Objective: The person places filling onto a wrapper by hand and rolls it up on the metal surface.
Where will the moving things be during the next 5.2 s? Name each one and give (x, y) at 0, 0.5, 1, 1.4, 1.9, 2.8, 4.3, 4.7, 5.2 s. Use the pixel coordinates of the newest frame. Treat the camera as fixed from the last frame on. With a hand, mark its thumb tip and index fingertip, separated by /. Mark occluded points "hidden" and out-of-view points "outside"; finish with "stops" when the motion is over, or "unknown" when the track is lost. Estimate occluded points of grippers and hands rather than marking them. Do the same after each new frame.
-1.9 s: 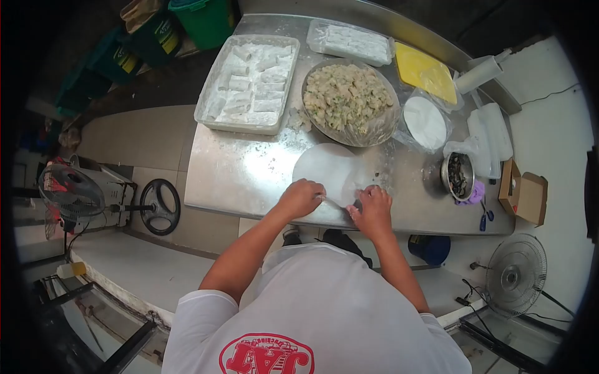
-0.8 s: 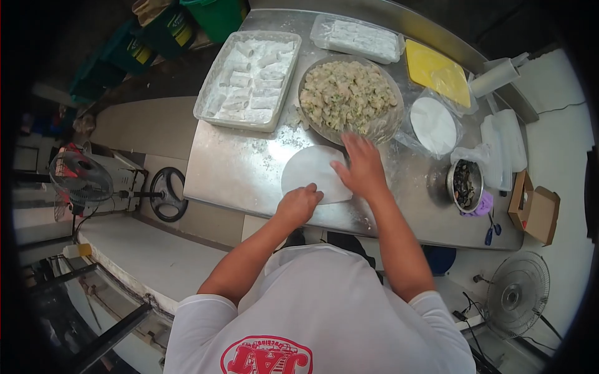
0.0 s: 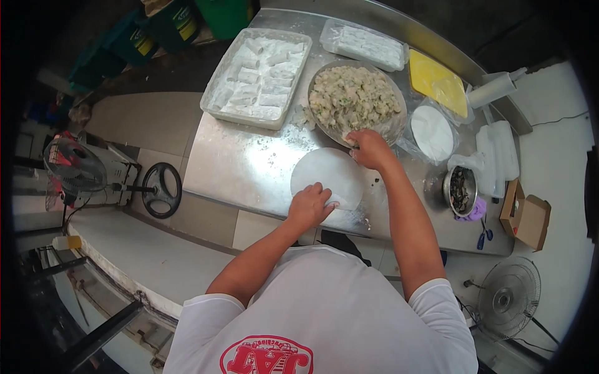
portion of pale filling: (349, 138) (328, 191) (325, 199) (330, 198) (329, 197) (333, 200) (343, 202) (339, 204) (335, 203)
small dark food slice: hidden hidden hidden hidden hidden hidden (421, 190) (345, 200) (338, 198)
left hand: (336, 208)/(325, 198) (323, 207)/(321, 180) (319, 206)/(325, 192) (326, 208)/(329, 191) (324, 205)/(327, 190) (325, 205)/(330, 192) (340, 212)/(338, 187) (334, 211)/(339, 191) (333, 210)/(337, 195)
right hand: (353, 151)/(351, 137) (331, 200)/(326, 183) (337, 207)/(331, 191) (366, 145)/(360, 125) (343, 195)/(337, 187) (338, 205)/(339, 199) (421, 192)/(422, 187) (346, 208)/(345, 196) (345, 206)/(344, 199)

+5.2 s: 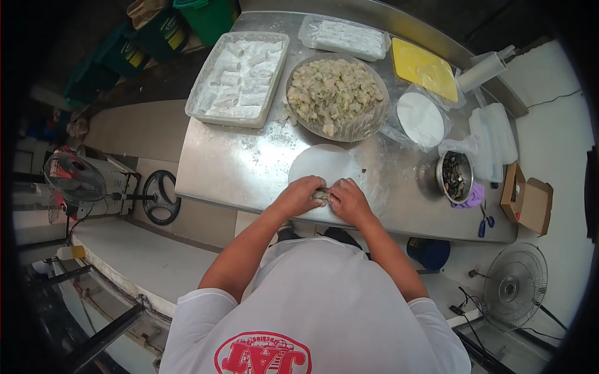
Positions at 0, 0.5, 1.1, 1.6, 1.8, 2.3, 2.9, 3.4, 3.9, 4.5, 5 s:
round white wrapper: (324, 170) (321, 170) (327, 176) (325, 176) (315, 174) (315, 178) (313, 178) (311, 175) (310, 175) (310, 174) (305, 176)
left hand: (319, 203)/(322, 188) (294, 193)/(284, 183) (326, 202)/(326, 173) (323, 202)/(323, 190) (326, 184)/(323, 176) (319, 182)/(316, 167) (311, 202)/(314, 190) (310, 190)/(312, 181) (308, 190)/(309, 179) (305, 184)/(305, 170) (305, 184)/(299, 171)
right hand: (332, 199)/(329, 191) (336, 191)/(335, 184) (343, 202)/(345, 188) (342, 200)/(345, 199) (330, 199)/(332, 195) (324, 201)/(323, 196) (323, 199)/(322, 189) (322, 193)/(317, 184) (320, 186)/(315, 176) (316, 181)/(312, 172) (312, 187)/(308, 173)

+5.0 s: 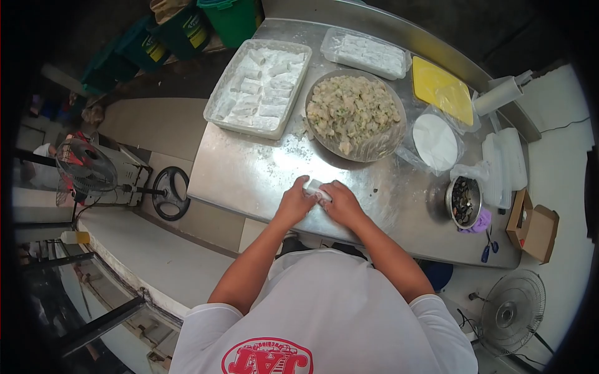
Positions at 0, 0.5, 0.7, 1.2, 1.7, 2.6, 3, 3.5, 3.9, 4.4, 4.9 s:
round white wrapper: (317, 190) (296, 178) (289, 180) (276, 168) (254, 152) (258, 55) hidden hidden hidden hidden hidden
round white wrapper: hidden hidden hidden hidden hidden hidden hidden (438, 136) (444, 168) (310, 187) (320, 188)
left hand: (317, 200)/(312, 186) (292, 175)/(293, 163) (284, 177)/(287, 164) (275, 159)/(276, 149) (235, 132)/(275, 120) (265, 54)/(257, 40) (425, 174)/(423, 170) (429, 146)/(431, 142) (444, 155)/(439, 152) (303, 231)/(314, 212) (303, 216)/(308, 213)
right hand: (323, 203)/(320, 188) (326, 140)/(329, 123) (339, 111)/(345, 98) (284, 195)/(283, 171) (299, 204)/(310, 179) (369, 227)/(374, 216) (449, 235)/(450, 230) (457, 265)/(459, 261) (431, 239)/(432, 232) (327, 209)/(326, 205) (307, 224)/(313, 203)

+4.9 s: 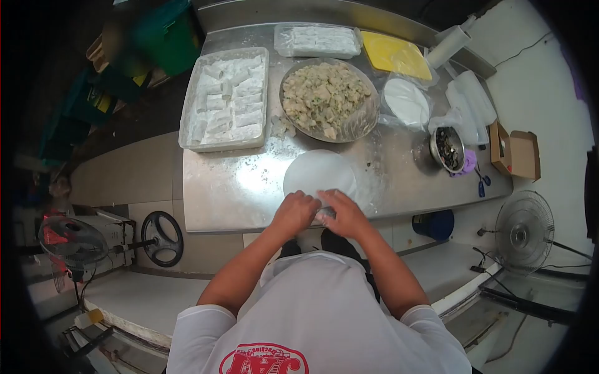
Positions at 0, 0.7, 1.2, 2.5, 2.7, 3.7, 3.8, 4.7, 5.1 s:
portion of pale filling: hidden hidden (333, 118) (340, 154) (319, 198) (321, 203) (323, 204) (329, 201) (322, 203)
left hand: (311, 211)/(315, 207) (326, 212)/(324, 207) (331, 207)/(322, 207) (323, 208)/(318, 196) (317, 209)/(309, 183) (312, 209)/(313, 200) (317, 208)/(317, 198) stops
right hand: (321, 216)/(321, 194) (335, 203)/(337, 189) (330, 114)/(331, 101) (337, 162)/(336, 148) (320, 203)/(315, 191) (334, 203)/(332, 198) (331, 205)/(330, 200) (335, 197)/(341, 195) (341, 125)/(340, 123)

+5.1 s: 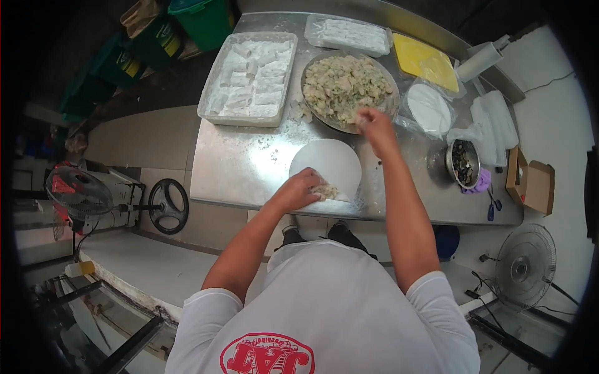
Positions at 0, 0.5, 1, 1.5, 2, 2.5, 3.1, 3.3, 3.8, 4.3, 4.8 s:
round white wrapper: (326, 169) (326, 169) (326, 169) (326, 169) (324, 173) (336, 173) (312, 173) stops
small steel bowl of dark slices: (463, 163) (463, 163) (463, 163) (463, 163) (463, 163) (463, 163) (463, 163) (463, 163) (463, 163) (465, 157) (454, 149)
left hand: (321, 197)/(324, 186) (313, 191)/(319, 184) (321, 198)/(327, 185) (312, 197)/(317, 182) (292, 191)/(284, 185) (316, 195)/(317, 179) (301, 186)/(294, 167) (299, 184)/(294, 167) (295, 184)/(290, 167) (297, 185)/(291, 169) (355, 200)/(357, 184)
right hand: (357, 118)/(357, 116) (333, 196)/(331, 186) (342, 193)/(338, 186) (336, 202)/(332, 191) (357, 179)/(353, 166) (362, 180)/(360, 173) (460, 161)/(464, 156) (458, 153)/(463, 149) (463, 140)/(467, 144) (456, 133)/(456, 132) (452, 131)/(449, 130)

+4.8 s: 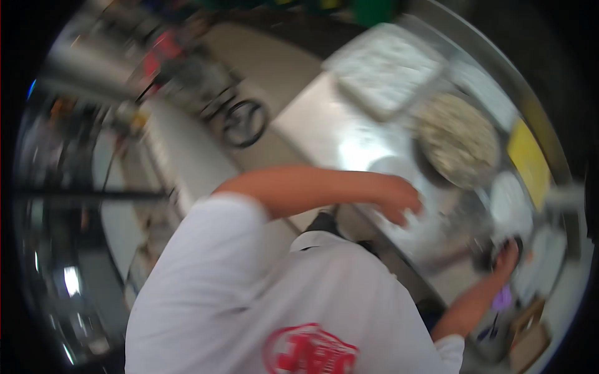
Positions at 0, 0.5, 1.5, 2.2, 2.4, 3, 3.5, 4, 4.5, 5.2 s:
round white wrapper: (391, 171) (391, 171) (384, 187) (395, 187) (395, 187) (398, 191) (401, 193) (404, 199) (404, 199) (396, 188)
small dark food slice: hidden hidden (404, 221) (389, 206) (386, 203) (387, 204) (389, 210) (391, 214) hidden hidden
left hand: (401, 225)/(411, 214) (434, 292)/(440, 284) (363, 187)/(378, 183) (373, 210)/(389, 197) (373, 210)/(386, 200) (369, 189)/(365, 183) (380, 204)/(389, 195) (380, 216)/(390, 208) (380, 212)/(390, 206) (388, 197)/(399, 180)
right hand: (510, 239)/(508, 236) (513, 263)/(514, 260) (411, 227)/(414, 224) (388, 213)/(390, 206) (384, 213)/(388, 207) (389, 216)/(393, 207) (391, 217)/(394, 208) (442, 181)/(450, 174) (394, 222)/(399, 224) (388, 216)/(389, 207)

